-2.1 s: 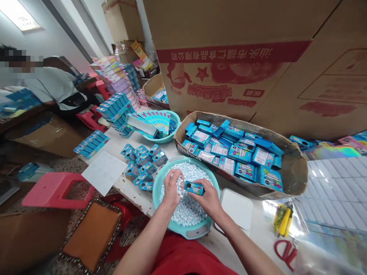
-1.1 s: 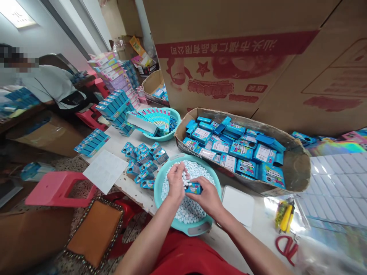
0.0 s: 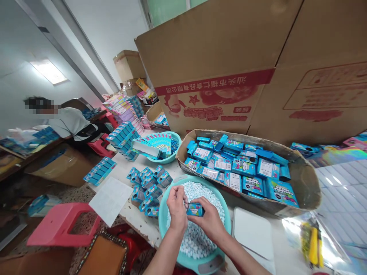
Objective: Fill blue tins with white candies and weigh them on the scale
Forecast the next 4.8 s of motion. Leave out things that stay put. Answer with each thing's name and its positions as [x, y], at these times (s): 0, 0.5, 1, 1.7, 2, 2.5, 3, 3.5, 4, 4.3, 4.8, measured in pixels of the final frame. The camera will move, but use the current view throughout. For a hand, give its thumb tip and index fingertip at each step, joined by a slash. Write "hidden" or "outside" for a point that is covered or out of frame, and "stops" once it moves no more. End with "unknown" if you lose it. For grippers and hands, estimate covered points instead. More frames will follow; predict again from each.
blue candy tin: [194, 209] [255, 222] [250, 222] stops
blue candy tin: hidden hidden hidden hidden [256, 162] [254, 155] [212, 206] [200, 215] [200, 211] [202, 213] [200, 216]
left hand: [183, 185]/[183, 191] [197, 213]/[194, 203] [200, 220]/[200, 213] [194, 219]/[195, 210] [194, 218]/[196, 211] [184, 201]/[185, 203] [184, 193]/[184, 197] [184, 188]/[185, 193] [187, 188]/[186, 191] [187, 189]/[187, 193] [187, 189]/[188, 193]
right hand: [189, 215]/[189, 205] [246, 223]/[252, 215] [261, 194]/[266, 186] [244, 156]/[240, 158] [263, 168]/[251, 162] [255, 158]/[261, 153] [209, 210]/[213, 202] [197, 220]/[198, 209] stops

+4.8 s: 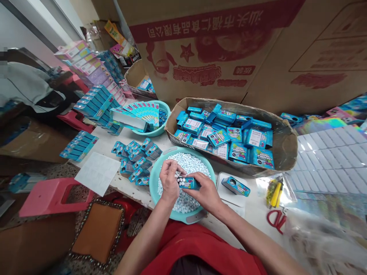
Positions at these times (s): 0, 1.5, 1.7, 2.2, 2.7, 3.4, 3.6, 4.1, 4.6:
blue candy tin: [188, 183] [192, 182] [189, 186] [188, 183] [186, 178] [188, 178] [188, 179] [209, 180] [231, 224]
left hand: [176, 161]/[177, 165] [176, 164]/[176, 168] [172, 162]/[174, 166] [167, 158]/[174, 167] [166, 156]/[173, 162] [172, 158]/[177, 166] [173, 158]/[178, 167] [176, 163]/[176, 168] [188, 175]/[188, 176]
right hand: [184, 188]/[185, 178] [191, 187]/[192, 179] [186, 189]/[187, 180] [185, 186]/[186, 178] [183, 183]/[185, 174] [185, 184]/[186, 176] [185, 185]/[186, 176] [208, 187]/[212, 175] [231, 229]/[233, 220]

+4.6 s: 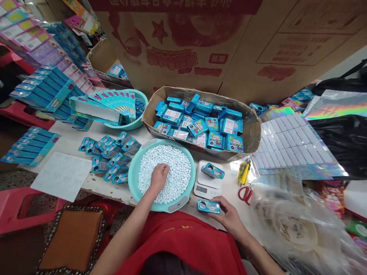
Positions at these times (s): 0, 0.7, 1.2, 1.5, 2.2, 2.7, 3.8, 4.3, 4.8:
blue candy tin: [213, 171] [213, 170] [177, 178] [176, 176] [212, 170] stops
blue candy tin: [197, 128] [197, 128] [197, 128] [197, 128] [197, 128] [199, 126] [188, 159] [182, 165] [170, 174]
left hand: [169, 168]/[170, 169] [157, 162]/[159, 166] [158, 151]/[160, 161] [152, 149]/[157, 160] [177, 179]/[173, 164] [168, 174]/[168, 174] [157, 165]/[158, 168] [154, 165]/[156, 167] [150, 154]/[151, 157]
right hand: [209, 211]/[211, 203] [212, 171]/[216, 166] [173, 181]/[175, 172] [173, 180]/[174, 171] [214, 166]/[220, 158] [195, 138]/[192, 121] [188, 160]/[188, 156] [179, 171]/[182, 159] [170, 181]/[171, 172]

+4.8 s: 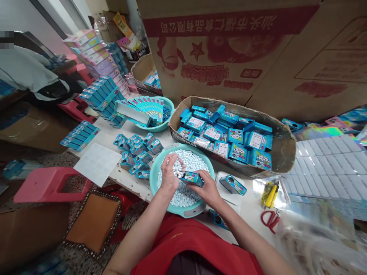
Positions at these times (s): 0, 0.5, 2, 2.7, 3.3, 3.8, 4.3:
blue candy tin: [190, 177] [190, 177] [192, 175] [213, 175] [201, 172] [190, 178] [191, 178]
left hand: [177, 155]/[176, 157] [179, 155]/[179, 160] [180, 154]/[184, 162] [186, 168]/[187, 163] [185, 168]/[184, 172] [178, 156]/[175, 158] [179, 154]/[179, 160]
right hand: [190, 184]/[192, 176] [190, 183]/[190, 175] [192, 181]/[191, 173] [209, 180]/[212, 172] [201, 177]/[203, 171] [192, 184]/[192, 176] [192, 183]/[192, 175]

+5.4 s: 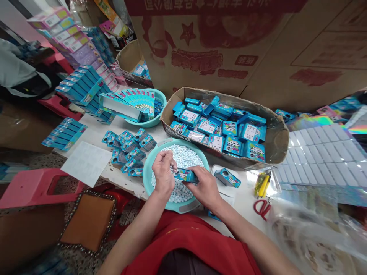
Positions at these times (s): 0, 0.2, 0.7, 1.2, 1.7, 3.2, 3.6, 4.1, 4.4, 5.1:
blue candy tin: [228, 178] [228, 178] [228, 178] [228, 178] [228, 178] [201, 168] [193, 172] [109, 178] [112, 176] [118, 173]
blue candy tin: [185, 175] [183, 175] [202, 168] [205, 173] [261, 198] [253, 217] [253, 217] [253, 217] [253, 203] [229, 180]
left hand: [173, 150]/[171, 156] [174, 150]/[172, 155] [182, 140]/[179, 145] [179, 171]/[181, 170] [188, 170]/[189, 169] [183, 156]/[187, 158] [191, 178]/[191, 164] [113, 175]/[102, 177] unknown
right hand: [185, 179]/[184, 172] [184, 180]/[184, 171] [201, 174]/[204, 164] [202, 180]/[206, 171] [256, 203]/[265, 197] [203, 171]/[206, 164] [204, 179]/[208, 165] [249, 222]/[259, 210] [249, 205]/[253, 200] [252, 196]/[252, 190]

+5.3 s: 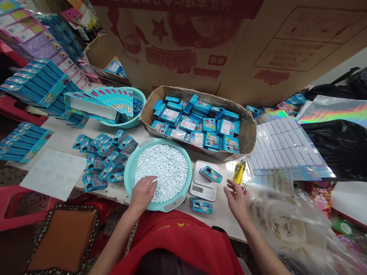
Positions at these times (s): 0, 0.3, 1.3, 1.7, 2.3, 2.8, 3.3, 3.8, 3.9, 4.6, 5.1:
blue candy tin: [211, 174] [211, 174] [175, 177] [169, 178] [184, 175] [211, 174] [211, 175] [211, 175] [211, 175] [212, 176] [197, 178]
left hand: [155, 182]/[158, 178] [158, 186]/[160, 180] [151, 160]/[154, 170] [153, 161]/[161, 162] [182, 175]/[174, 159] [167, 178]/[165, 172] [156, 167]/[157, 168] [165, 168]/[164, 172] [166, 169]/[165, 171] [166, 170]/[166, 172] [189, 172]/[196, 173]
right hand: [225, 187]/[226, 181] [222, 186]/[222, 179] [173, 181]/[175, 173] [167, 181]/[168, 174] [185, 178]/[184, 171] [210, 175]/[214, 170] [225, 178]/[227, 173] [232, 178]/[227, 176] [230, 178]/[226, 175] [212, 179]/[217, 171] [193, 180]/[194, 173]

